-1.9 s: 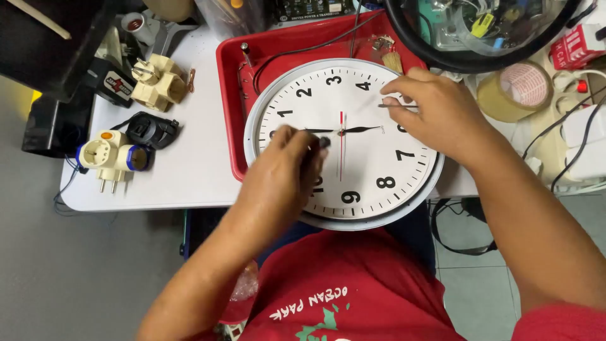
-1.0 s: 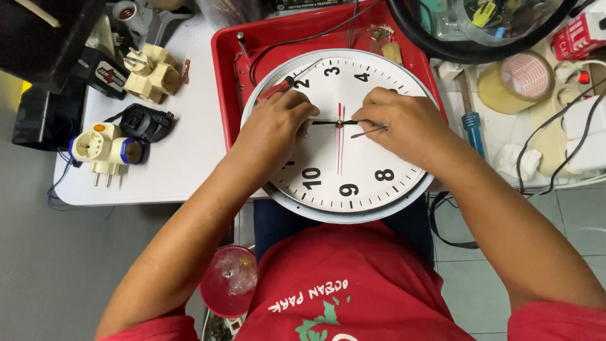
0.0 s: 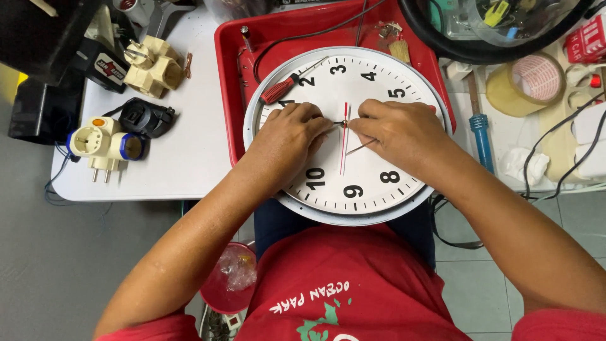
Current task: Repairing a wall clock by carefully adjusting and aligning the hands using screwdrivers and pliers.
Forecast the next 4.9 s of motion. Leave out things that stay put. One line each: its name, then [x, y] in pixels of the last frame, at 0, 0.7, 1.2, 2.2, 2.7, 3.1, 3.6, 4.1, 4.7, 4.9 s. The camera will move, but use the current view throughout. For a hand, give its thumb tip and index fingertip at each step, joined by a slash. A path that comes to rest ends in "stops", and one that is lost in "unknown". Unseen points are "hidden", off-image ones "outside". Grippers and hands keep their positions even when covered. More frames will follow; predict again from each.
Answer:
red and black screwdriver: [381, 138] [382, 138] [388, 134] [471, 143] [459, 149] [441, 147] [386, 145] stops
black clock minute hand: [335, 123] [339, 122] [318, 123] [325, 135] [340, 151] [344, 152] [343, 151] [342, 151] stops
left hand: [320, 136]/[328, 127] [322, 138]/[332, 121] [277, 150]/[275, 111] [304, 153]/[300, 138] [318, 171]/[333, 153] [319, 169]/[335, 152] [318, 146]/[335, 130] [318, 143]/[336, 122] [319, 141]/[339, 126] [320, 140]/[339, 127]
right hand: [361, 127]/[354, 126] [364, 127]/[355, 125] [367, 120]/[363, 121] [455, 131]/[438, 113] [442, 137]/[429, 118] [428, 135]/[405, 123] [378, 133]/[358, 125] [375, 133]/[358, 123] stops

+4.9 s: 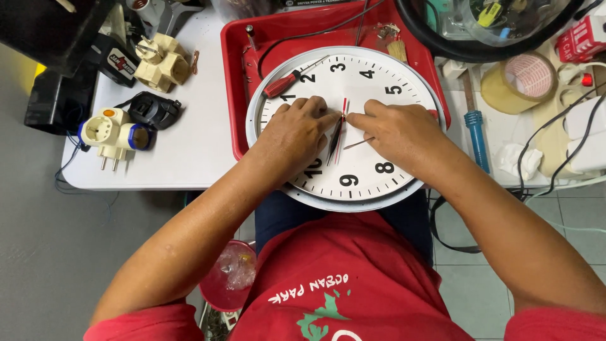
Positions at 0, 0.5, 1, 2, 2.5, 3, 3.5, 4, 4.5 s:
red and black screwdriver: [378, 136] [383, 133] [381, 133] [388, 122] [378, 184] [367, 257] [395, 228] [372, 210] [282, 178]
thin red clock second hand: [340, 132] [338, 131] [338, 132] [336, 117] [330, 111] [332, 115] [325, 111] stops
left hand: [318, 133]/[337, 121] [319, 131]/[336, 113] [318, 133]/[335, 120] [323, 124]/[329, 113] [327, 111]/[327, 108] [331, 118]/[343, 112] [313, 116]/[325, 87] [363, 225]/[370, 195] [277, 193]/[289, 185]
right hand: [367, 126]/[350, 116] [371, 122]/[351, 116] [372, 123]/[350, 119] [378, 109]/[370, 101] [411, 80]/[403, 61] [363, 247]/[339, 236] [399, 246]/[394, 224] [375, 228]/[382, 196] [346, 84]/[339, 77]

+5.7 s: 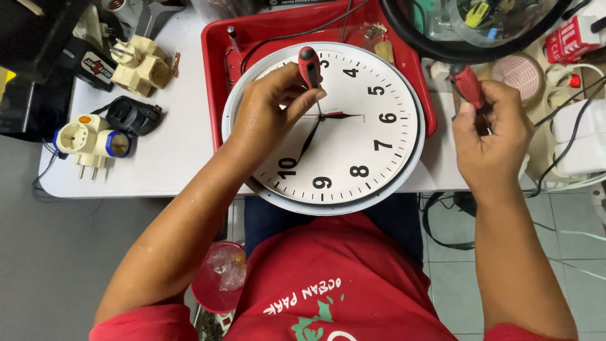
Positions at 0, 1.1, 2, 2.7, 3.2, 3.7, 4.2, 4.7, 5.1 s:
red and black screwdriver: [472, 97] [385, 29] [381, 33] [391, 22] [368, 48] [463, 33] [348, 98] [339, 118] [374, 66]
red and black screwdriver: [312, 81] [318, 82] [320, 81] [322, 78] [322, 78] [307, 62] [248, 45] [255, 53] [285, 62]
thin red clock second hand: [309, 115] [309, 115] [309, 115] [309, 115] [309, 115] [309, 115] [309, 115] [311, 97] [334, 108]
left hand: [323, 93]/[312, 90] [330, 95]/[315, 95] [331, 95]/[318, 92] [333, 89]/[318, 92] [334, 92]/[317, 95] [316, 73]/[317, 62] [254, 45]/[262, 34] [262, 55]/[272, 46] [297, 70]/[301, 55]
right hand: [468, 107]/[476, 90] [423, 43]/[424, 34] [414, 52]/[409, 44] [418, 47]/[417, 51] [403, 58]/[390, 47] [476, 64]/[452, 60] [365, 109]/[346, 106] [353, 127]/[333, 128] [382, 88]/[367, 76]

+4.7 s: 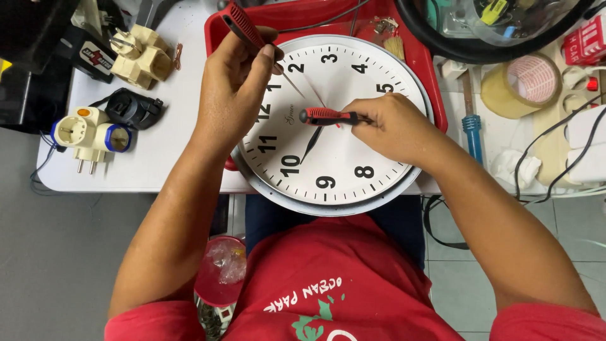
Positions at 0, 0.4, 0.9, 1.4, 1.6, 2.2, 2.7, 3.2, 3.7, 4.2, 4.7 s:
red and black screwdriver: [346, 117] [385, 64] [421, 61] [418, 64] [423, 56] [456, 38] [448, 65] [445, 111] [423, 100] [435, 31] [434, 17]
red and black screwdriver: [260, 47] [292, 58] [340, 63] [348, 62] [349, 59] [350, 59] [337, 61] [343, 64] stops
thin red clock second hand: [318, 97] [325, 121] stops
left hand: [267, 49]/[278, 40] [304, 67]/[308, 50] [338, 81]/[344, 67] [346, 76]/[345, 70] [347, 75]/[346, 67] [346, 74]/[347, 70] [337, 78]/[335, 75] [342, 75]/[338, 75] [344, 76]/[343, 74] [339, 75]/[334, 76] [339, 78]/[336, 77]
right hand: [360, 126]/[339, 127] [391, 87]/[376, 74] [423, 81]/[407, 76] [419, 84]/[405, 81] [431, 75]/[414, 73] [462, 75]/[467, 22] [459, 62]/[448, 73] [469, 102]/[448, 115] [433, 134]/[420, 128] [465, 59]/[466, 51] [451, 41]/[432, 47]

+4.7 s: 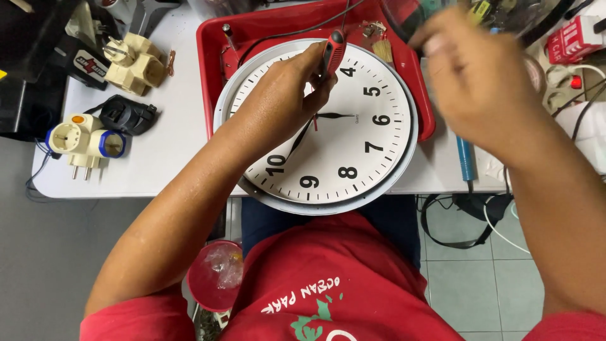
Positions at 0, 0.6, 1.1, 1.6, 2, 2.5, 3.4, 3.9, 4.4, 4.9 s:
red and black screwdriver: [417, 19] [396, 30] [387, 40] [449, 13] [499, 13] [462, 17] hidden hidden hidden [526, 25]
red and black screwdriver: [330, 64] [330, 65] [330, 69] [332, 65] [334, 67] [336, 67] [340, 66] [337, 64] [334, 64] [281, 67]
left hand: [327, 80]/[325, 79] [327, 77]/[325, 78] [328, 81]/[327, 79] [328, 78]/[328, 80] [332, 81]/[329, 83] [332, 82]/[330, 81] [334, 79]/[333, 79] [335, 77]/[332, 78] [332, 79]/[331, 77] [289, 77]/[292, 47]
right hand: [433, 42]/[416, 48] [431, 56]/[417, 50] [425, 64]/[412, 60] [462, 29]/[437, 24] [507, 25]/[478, 23] [474, 45]/[455, 40] [532, 16]/[525, 44] [487, 41]/[463, 31] [513, 22]/[479, 22] [533, 41]/[499, 37]

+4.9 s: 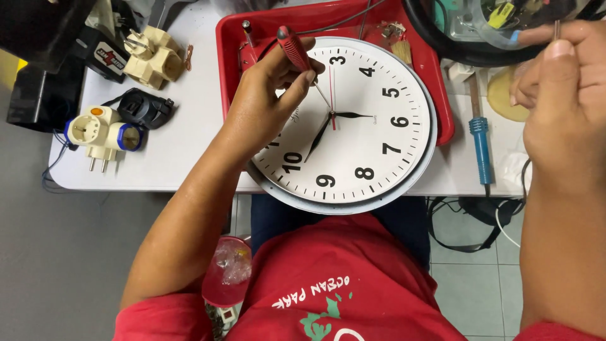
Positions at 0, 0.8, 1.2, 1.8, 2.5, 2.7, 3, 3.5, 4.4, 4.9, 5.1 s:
red and black screwdriver: [557, 28] [539, 6] [521, 27] [524, 40] [524, 47] [521, 49] [484, 82] [400, 85] [436, 72] [433, 70] [405, 77]
red and black screwdriver: [303, 64] [298, 69] [276, 67] [318, 118] [306, 87] [304, 80] [272, 62] [247, 94] [301, 64] [297, 76] [292, 85]
black clock minute hand: [318, 138] [318, 138] [318, 138] [318, 133] [312, 109] [311, 105] [304, 103] [304, 103] [317, 95] [309, 106] [307, 112]
left hand: [311, 75]/[314, 45] [307, 80]/[310, 65] [279, 83]/[280, 89] [319, 141]/[303, 124] [283, 101]/[289, 91] [284, 99]/[287, 84] [275, 79]/[258, 68] [258, 101]/[244, 114] [305, 70]/[294, 84] [301, 79]/[287, 91] [296, 90]/[281, 101]
right hand: [564, 45]/[527, 40] [548, 41]/[517, 38] [522, 63]/[510, 56] [527, 81]/[511, 72] [527, 82]/[511, 78] [524, 85]/[508, 80] [469, 92]/[445, 88] [405, 95]/[376, 84] [432, 81]/[406, 74] [426, 79]/[402, 75] [411, 88]/[388, 62]

